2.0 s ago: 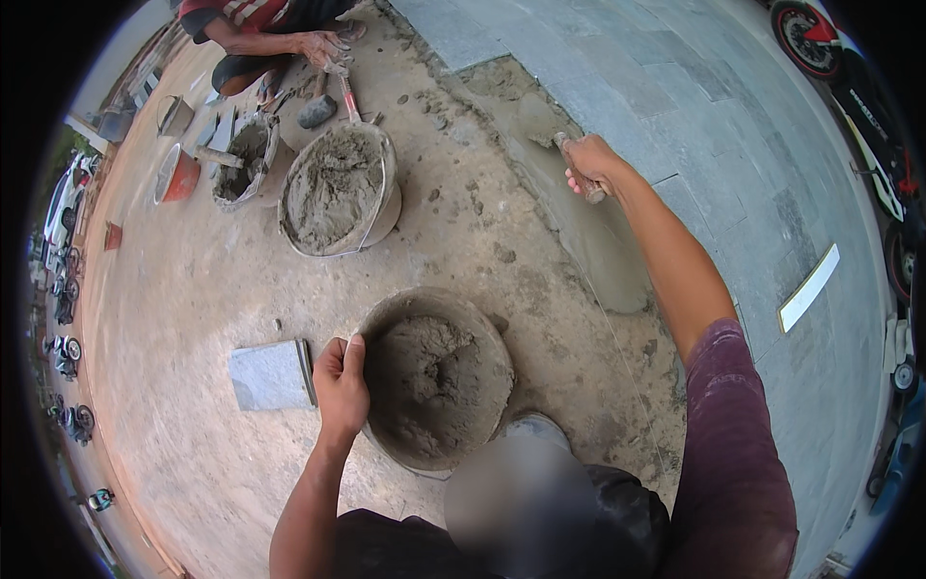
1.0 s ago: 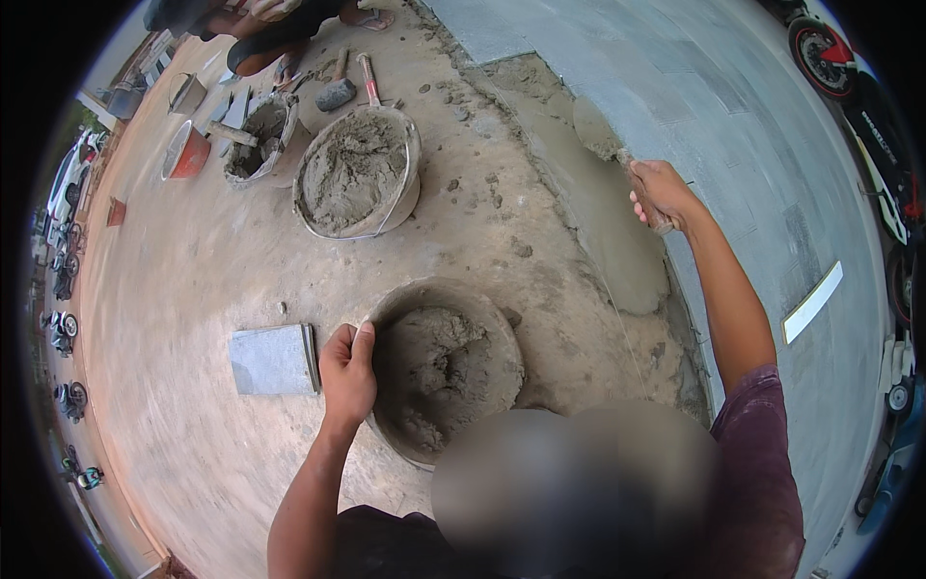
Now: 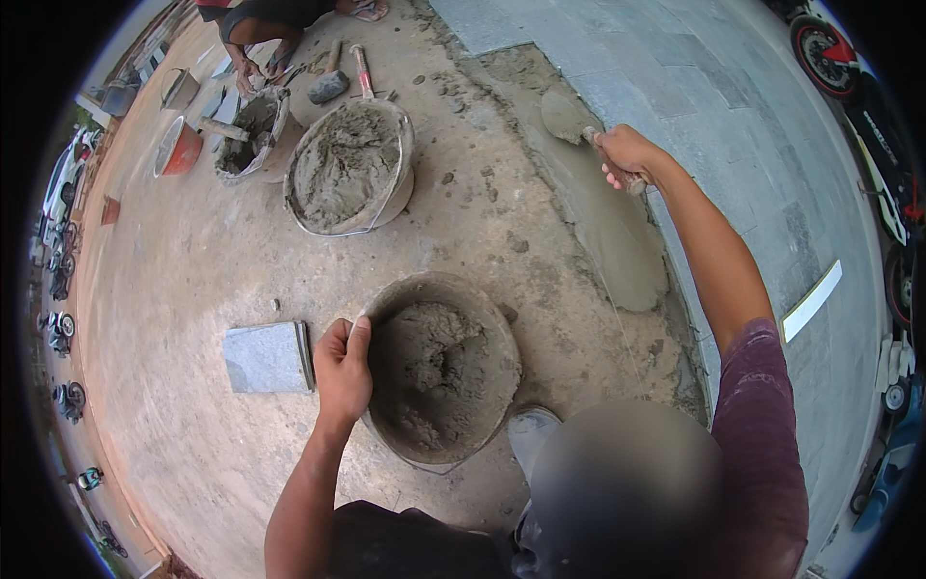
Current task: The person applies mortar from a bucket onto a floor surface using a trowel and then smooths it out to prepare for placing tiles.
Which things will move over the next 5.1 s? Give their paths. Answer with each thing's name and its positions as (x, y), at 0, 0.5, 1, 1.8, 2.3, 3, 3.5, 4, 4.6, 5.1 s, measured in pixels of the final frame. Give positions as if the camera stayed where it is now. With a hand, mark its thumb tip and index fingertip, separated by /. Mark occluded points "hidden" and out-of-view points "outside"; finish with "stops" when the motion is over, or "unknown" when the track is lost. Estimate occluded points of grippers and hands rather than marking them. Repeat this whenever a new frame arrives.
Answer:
mortar trowel with rounded blade: (580, 129) (567, 117) (589, 141) (594, 138) (593, 136) (597, 166) (577, 135) (571, 110) (633, 204) (639, 225)
right hand: (595, 138)/(602, 157) (582, 122)/(594, 143) (607, 146)/(615, 168) (614, 149)/(624, 173) (612, 149)/(619, 169) (620, 171)/(625, 194) (592, 140)/(603, 162) (578, 114)/(589, 137) (657, 218)/(666, 239) (660, 236)/(669, 257)

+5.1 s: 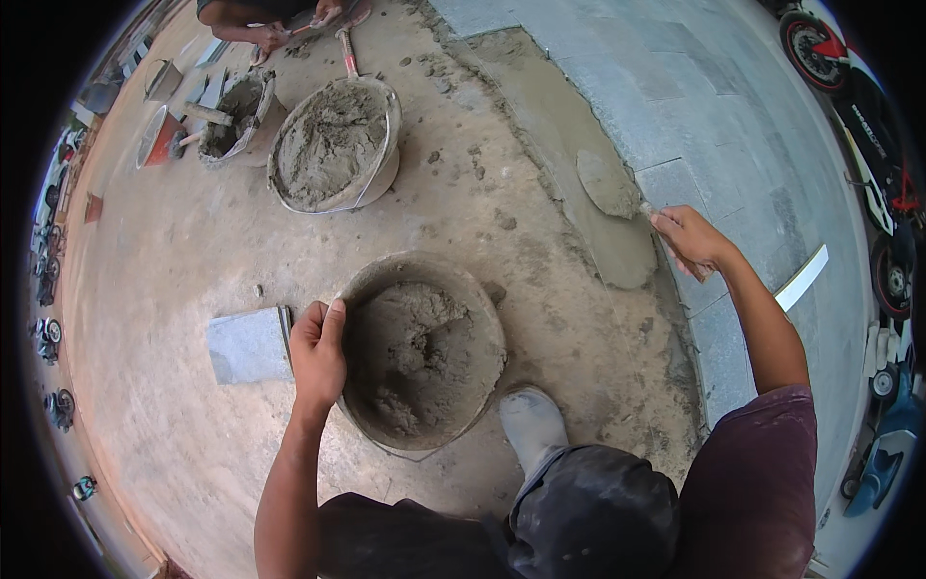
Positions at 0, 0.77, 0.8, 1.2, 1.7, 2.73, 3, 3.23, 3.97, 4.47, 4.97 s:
mortar trowel with rounded blade: (631, 203) (624, 209) (629, 219) (575, 116) (668, 280) (580, 307) (504, 308) (484, 383) (489, 370) (504, 351) (636, 218)
left hand: (338, 301)/(327, 338) (340, 300)/(330, 337) (341, 299)/(331, 336) (343, 299)/(333, 336) (338, 296)/(331, 333) (350, 288)/(345, 325) (358, 284)/(353, 320) (359, 287)/(349, 327) (352, 289)/(345, 325) (349, 287)/(343, 323) unknown
right hand: (653, 214)/(662, 235) (649, 216)/(663, 238) (656, 226)/(670, 247) (592, 129)/(607, 151) (695, 304)/(699, 319) (617, 337)/(616, 307) (554, 349)/(551, 314) (535, 392)/(523, 359) (543, 383)/(547, 364) (564, 369)/(551, 343) (659, 270)/(666, 244)

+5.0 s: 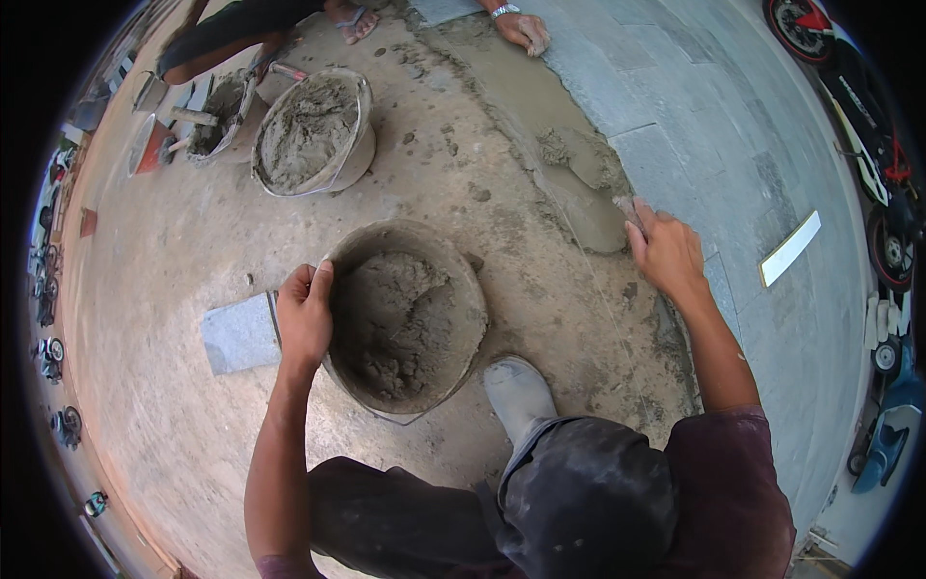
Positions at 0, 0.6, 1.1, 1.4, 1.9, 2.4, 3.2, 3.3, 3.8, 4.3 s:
mortar trowel with rounded blade: (608, 181) (624, 176) (627, 212) (594, 187) (594, 187) (615, 200) (637, 246) (644, 261) (654, 265) (655, 286)
round grey bucket, partly filled with mortar: (402, 318) (404, 319) (404, 317) (406, 316) (409, 317) (400, 318) (399, 323) (394, 326) (391, 330) (387, 332)
right hand: (635, 230)/(641, 205) (653, 225)/(655, 200) (650, 230)/(651, 233) (626, 213)/(626, 227) (619, 212)/(621, 224) (645, 229)/(645, 243) (655, 269)/(658, 285) (660, 283)/(663, 299) (674, 300)/(673, 313) (672, 317)/(676, 333)

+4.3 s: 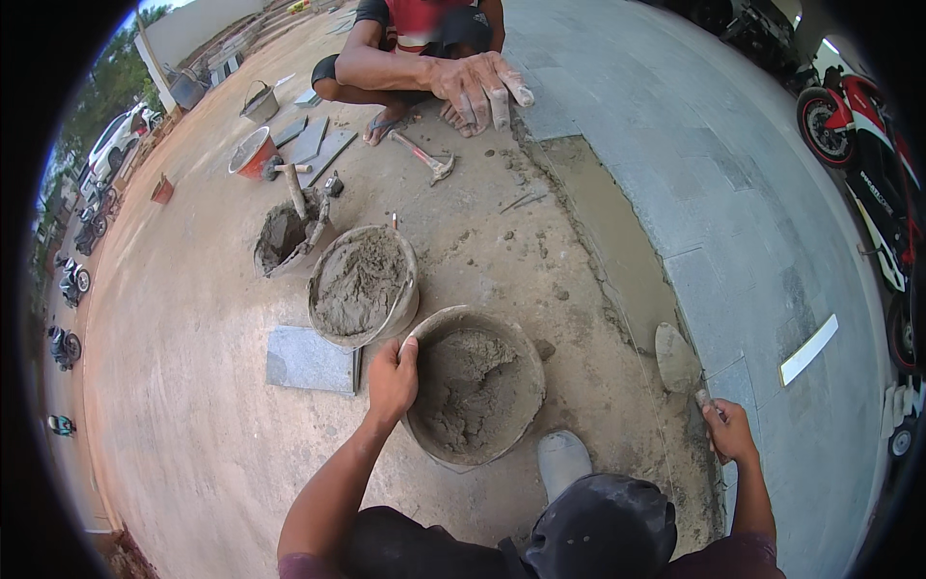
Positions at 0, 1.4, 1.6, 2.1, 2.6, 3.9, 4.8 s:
mortar trowel with rounded blade: (690, 381) (608, 406) (601, 412) (600, 411) (603, 412) (579, 469) (686, 413)
round grey bucket, partly filled with mortar: (472, 386) (510, 402) (523, 424) (547, 451) (545, 451) (534, 445) (528, 444)
left hand: (411, 340)/(402, 363) (481, 373)/(471, 376) (493, 389)/(482, 396) (525, 405)/(510, 414) (521, 399)/(501, 416) (499, 389)/(480, 406) (495, 386)/(478, 404)
right hand: (702, 406)/(705, 420) (628, 454)/(640, 432) (627, 453)/(635, 431) (631, 447)/(632, 424) (637, 454)/(633, 426) (610, 495)/(614, 502) (686, 442)/(688, 444)

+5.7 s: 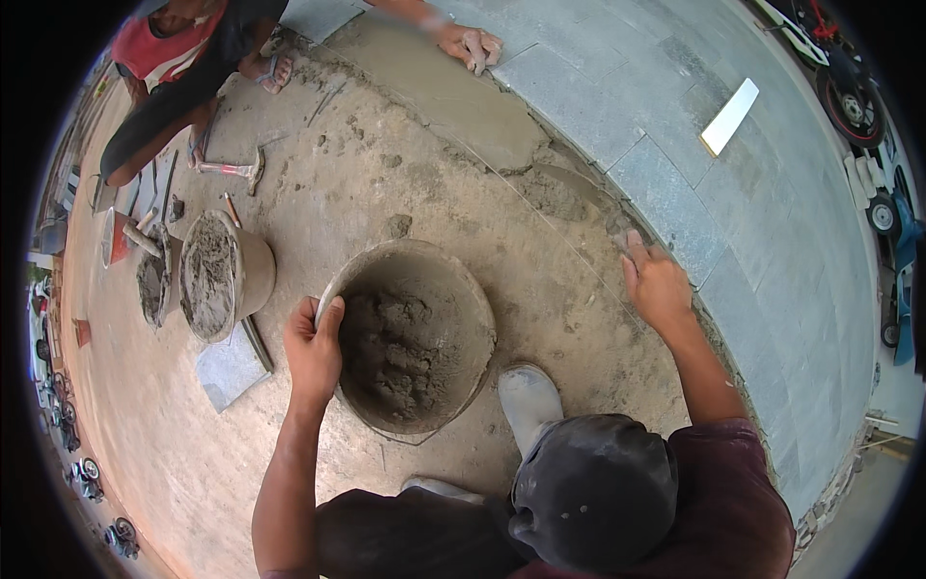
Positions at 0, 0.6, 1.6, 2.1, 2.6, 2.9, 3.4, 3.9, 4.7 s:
mortar trowel with rounded blade: (603, 213) (527, 270) (450, 366) (466, 336) (470, 314) (454, 355) (475, 341) (598, 249) (620, 211)
left hand: (336, 296)/(332, 324) (344, 279)/(337, 320) (366, 267)/(361, 305) (355, 271)/(354, 305) (368, 264)/(365, 295) (369, 264)/(365, 296) (347, 264)/(346, 300) (335, 265)/(333, 304) (337, 267)/(334, 306)
right hand: (629, 256)/(634, 230) (584, 305)/(583, 270) (493, 369)/(512, 379) (513, 346)/(525, 353) (509, 338)/(518, 323) (487, 371)/(506, 364) (529, 358)/(529, 359) (613, 287)/(607, 281) (631, 257)/(638, 231)

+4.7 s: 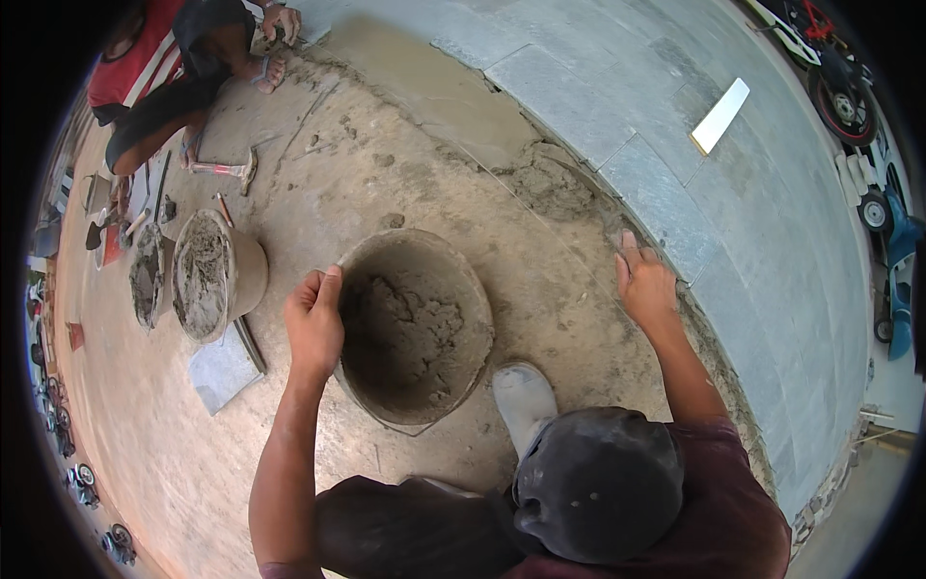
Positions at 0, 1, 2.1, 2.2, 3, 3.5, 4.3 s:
mortar trowel with rounded blade: (609, 211) (601, 209) (637, 266) (636, 266) (625, 277) (505, 321) (485, 285)
right hand: (621, 256)/(627, 230) (620, 261)/(625, 236) (650, 308)/(656, 299) (649, 307)/(655, 299) (649, 314)/(649, 311) (550, 362)/(557, 342) (540, 309)/(537, 280)

